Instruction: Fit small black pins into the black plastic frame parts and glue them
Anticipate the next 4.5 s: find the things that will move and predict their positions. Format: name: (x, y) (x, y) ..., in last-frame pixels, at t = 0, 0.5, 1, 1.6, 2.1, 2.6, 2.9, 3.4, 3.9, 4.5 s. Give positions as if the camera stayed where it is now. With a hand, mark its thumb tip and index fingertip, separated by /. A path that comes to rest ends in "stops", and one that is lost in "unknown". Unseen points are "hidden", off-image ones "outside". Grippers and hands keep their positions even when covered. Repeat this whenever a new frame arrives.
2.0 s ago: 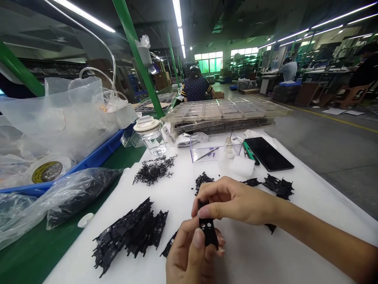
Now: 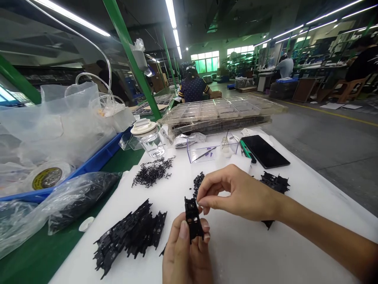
small black pin: (197, 202) (195, 208) stops
right hand: (198, 205)/(199, 206) (198, 210)/(197, 214) (198, 210)/(198, 216) (199, 210)/(196, 217) (200, 209)/(198, 218) (199, 209)/(197, 217) (200, 211)/(197, 218) (201, 209)/(198, 218) (201, 209)/(198, 217) (201, 209)/(200, 220)

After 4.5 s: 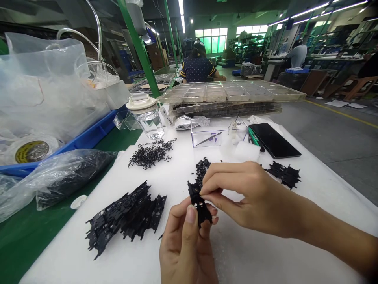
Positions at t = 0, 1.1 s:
left hand: (201, 203)/(196, 204) (192, 201)/(203, 209)
right hand: (208, 196)/(206, 207) (199, 199)/(186, 205)

